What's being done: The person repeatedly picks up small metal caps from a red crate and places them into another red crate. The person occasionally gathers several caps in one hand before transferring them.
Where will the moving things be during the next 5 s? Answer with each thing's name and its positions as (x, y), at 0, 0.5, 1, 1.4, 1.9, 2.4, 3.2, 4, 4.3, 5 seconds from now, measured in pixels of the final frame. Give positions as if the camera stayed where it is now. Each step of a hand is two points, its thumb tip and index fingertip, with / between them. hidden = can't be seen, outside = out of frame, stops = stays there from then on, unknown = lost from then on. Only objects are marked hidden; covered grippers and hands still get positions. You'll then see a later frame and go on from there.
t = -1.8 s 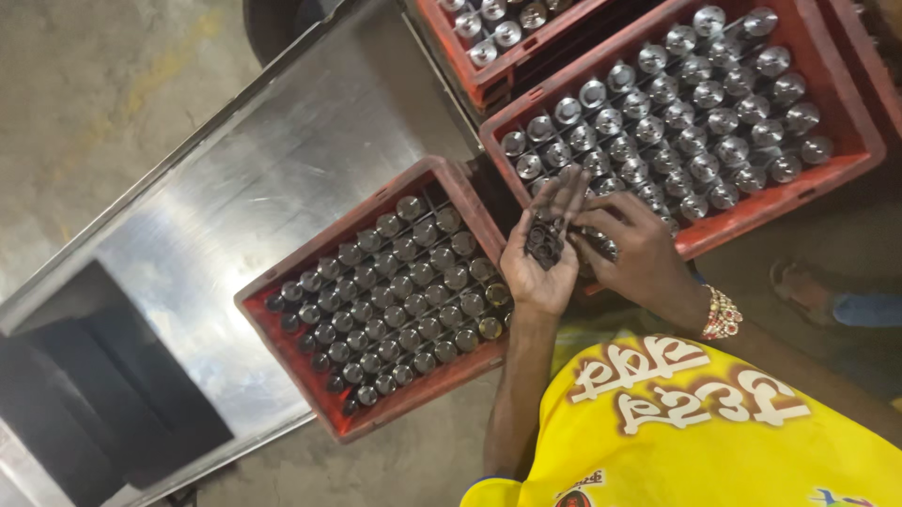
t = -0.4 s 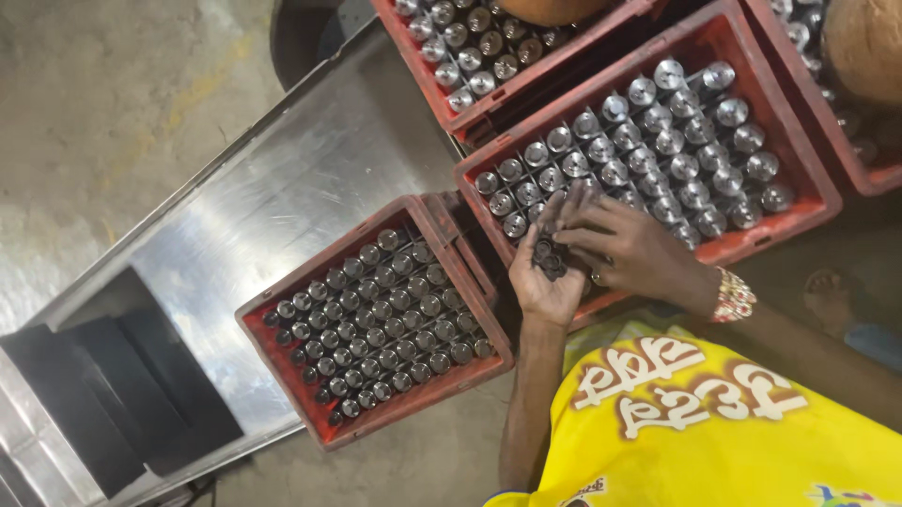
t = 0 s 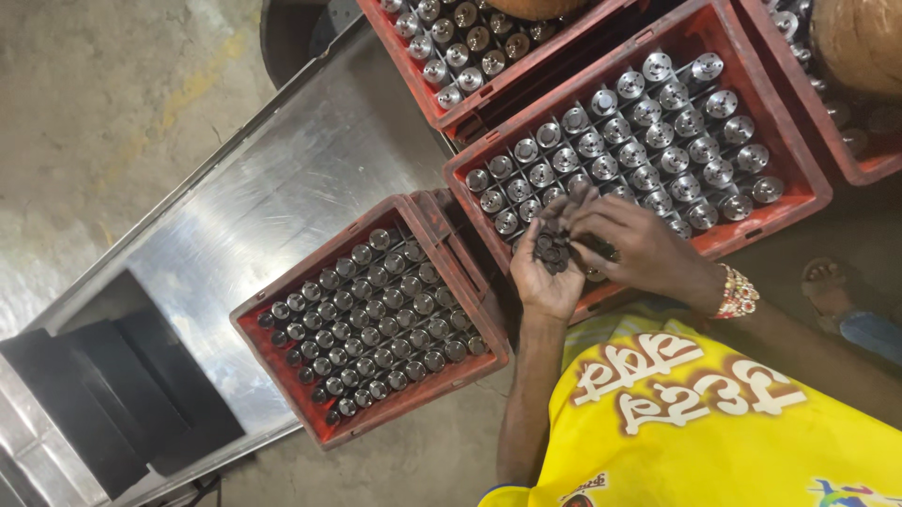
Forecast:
handful of small dark metal caps: (551, 246) (543, 253) (567, 257) (528, 279) (511, 267) (525, 255) (533, 257) (533, 253) (519, 264) (488, 300)
left hand: (533, 222)/(559, 200) (520, 231)/(541, 212) (540, 241)/(553, 227) (504, 264)/(520, 245) (496, 238)/(524, 205) (509, 232)/(529, 215) (510, 236)/(526, 228) (517, 227)/(548, 200) (498, 241)/(517, 217) (460, 284)/(469, 274)
right hand: (578, 253)/(574, 234) (651, 61)/(661, 58) (619, 90)/(627, 76) (641, 101)/(641, 90) (535, 264)/(530, 243) (618, 174)/(621, 166) (671, 78)/(671, 60) (555, 253)/(551, 237) (544, 221)/(535, 206) (515, 215)/(496, 200)

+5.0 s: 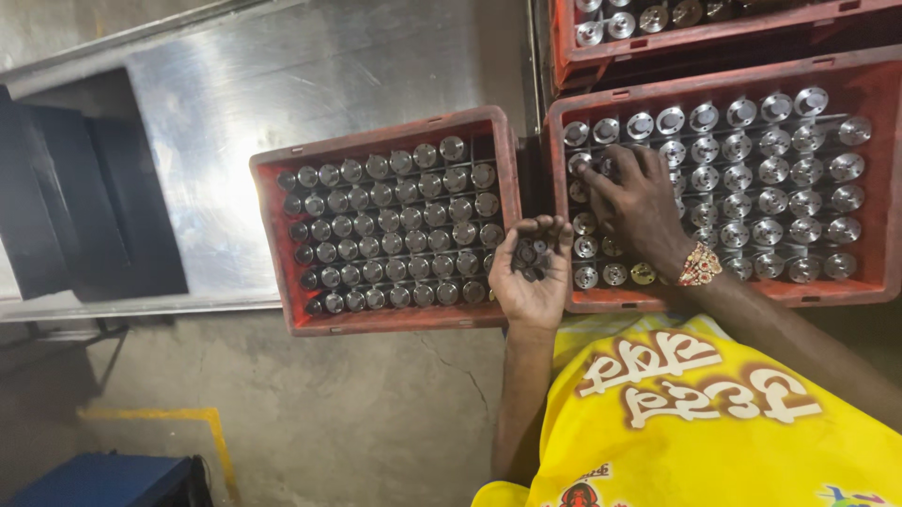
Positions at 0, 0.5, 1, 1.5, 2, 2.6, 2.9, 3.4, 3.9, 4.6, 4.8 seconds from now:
handful of small dark metal caps: (531, 258) (555, 249) (542, 250) (555, 229) (566, 234) (560, 228) (559, 231) (567, 228) (581, 232) stops
left hand: (509, 231)/(527, 225) (544, 223)/(577, 190) (524, 226)/(549, 205) (537, 207)/(562, 187) (551, 213)/(575, 211) (540, 208)/(554, 206) (539, 211)/(552, 210) (550, 207)/(579, 181) (563, 210)/(595, 186) stops
right hand: (592, 188)/(584, 165) (577, 254)/(575, 236) (598, 169)/(612, 153) (622, 211)/(630, 193) (588, 272)/(590, 248) (651, 187)/(656, 176) (629, 168)/(643, 152) (606, 225)/(607, 207) (624, 218)/(628, 199) (659, 184)/(667, 160) (630, 207)/(633, 191)

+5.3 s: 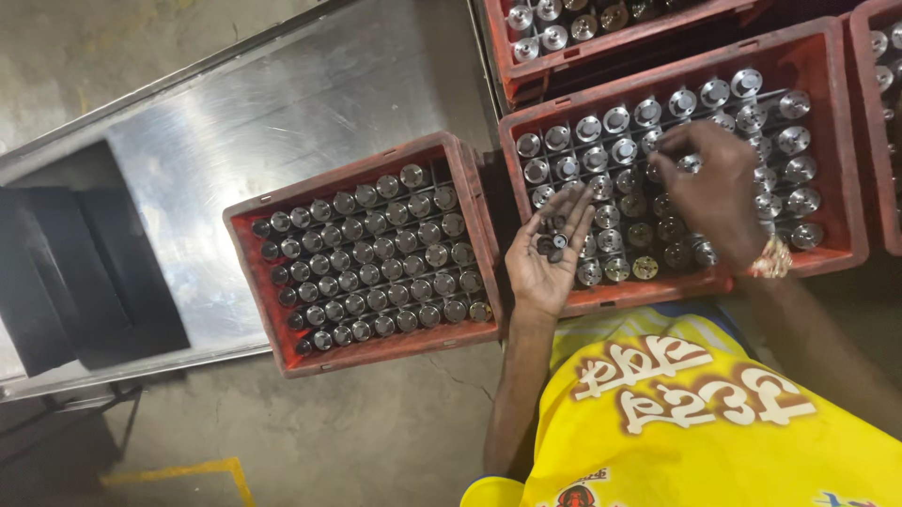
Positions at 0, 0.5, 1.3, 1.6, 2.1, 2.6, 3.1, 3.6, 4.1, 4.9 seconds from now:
handful of small dark metal caps: (550, 242) (550, 239) (561, 243) (555, 243) (565, 249) (568, 244) (566, 240) (562, 242) (556, 243) (572, 243)
left hand: (536, 217)/(564, 193) (534, 214)/(561, 193) (549, 216)/(578, 197) (542, 217)/(569, 196) (548, 214)/(585, 193) (557, 215)/(591, 200) (549, 210)/(584, 191) (549, 216)/(581, 199) (542, 216)/(568, 205) (559, 210)/(597, 191)
right hand: (643, 158)/(656, 147) (642, 161)/(655, 147) (678, 127)/(699, 118) (673, 158)/(684, 136) (590, 235)/(587, 221) (703, 125)/(733, 118) (680, 160)/(687, 151) (671, 187)/(673, 176) (737, 142)/(753, 125) (611, 227)/(615, 207)

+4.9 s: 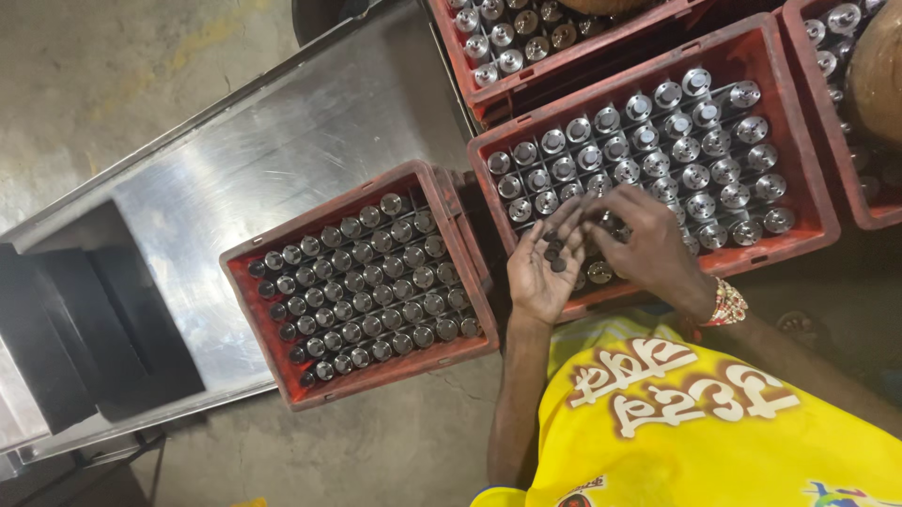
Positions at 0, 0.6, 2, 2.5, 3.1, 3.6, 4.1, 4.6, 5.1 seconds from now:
handful of small dark metal caps: (554, 252) (554, 253) (552, 249) (552, 251) (556, 250) (570, 267) (564, 262) (574, 266) (564, 263)
left hand: (537, 221)/(572, 199) (542, 221)/(578, 199) (535, 227)/(564, 214) (533, 226)/(558, 221) (538, 219)/(565, 215) (545, 221)/(592, 204) (542, 221)/(574, 219) (543, 217)/(594, 202) (541, 216)/(577, 212)
right hand: (586, 232)/(587, 213) (736, 100)/(748, 91) (663, 184)/(663, 177) (761, 119)/(767, 121) (762, 154)/(752, 142) (587, 252)/(583, 230) (719, 171)/(728, 155) (583, 254)/(578, 231) (690, 151)/(697, 145)

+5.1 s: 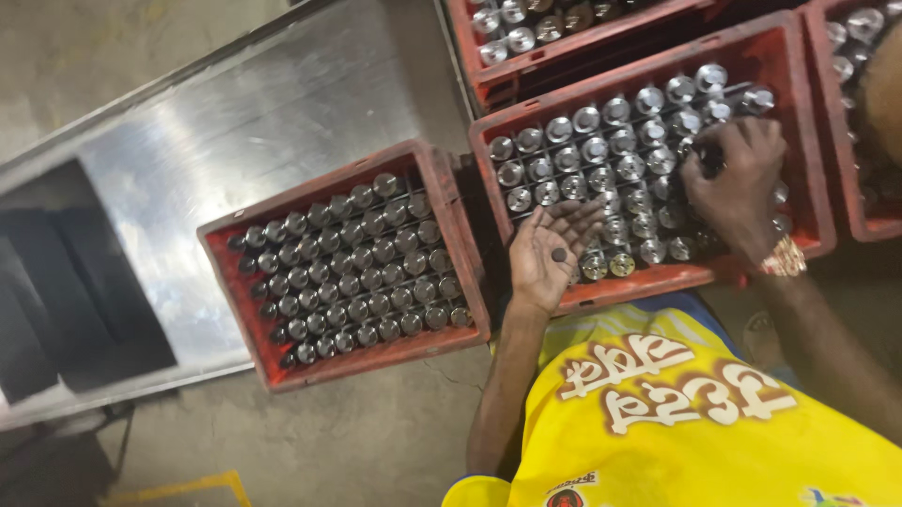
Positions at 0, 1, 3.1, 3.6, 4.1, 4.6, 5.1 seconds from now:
handful of small dark metal caps: hidden hidden hidden (557, 206) (543, 228) (531, 248) (544, 229)
left hand: (538, 206)/(576, 205) (517, 210)/(550, 205) (519, 202)/(539, 199) (551, 184)/(577, 175) (533, 216)/(549, 200) (516, 226)/(539, 221) (526, 204)/(555, 196)
right hand: (694, 150)/(703, 144) (631, 164)/(650, 157) unknown

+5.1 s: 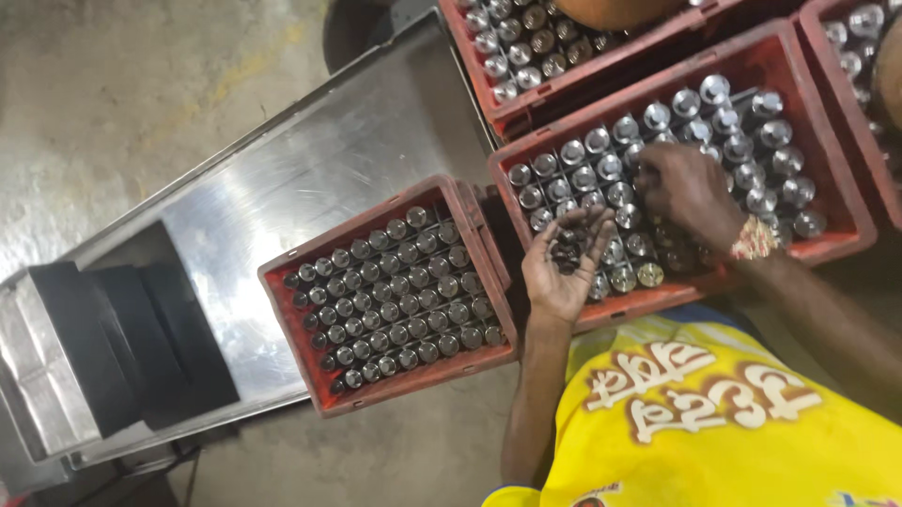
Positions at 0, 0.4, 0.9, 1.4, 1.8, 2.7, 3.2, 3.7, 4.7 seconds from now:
handful of small dark metal caps: (568, 248) (569, 261) (563, 267) (560, 258) (558, 258) (545, 255) (540, 254) (534, 258) (526, 259)
left hand: (549, 225)/(575, 216) (550, 233)/(584, 209) (546, 244)/(570, 228) (542, 235)/(564, 223) (537, 238)/(563, 214) (525, 240)/(543, 226) (518, 240)/(538, 222) (510, 246)/(530, 224) (500, 243)/(522, 214)
right hand: (648, 187)/(637, 164) (621, 225)/(615, 211) (636, 195)/(636, 186) (621, 203)/(611, 182) (585, 262)/(580, 247) (613, 205)/(616, 195) (596, 236)/(596, 216) (591, 230)/(591, 216) (580, 224)/(574, 213)

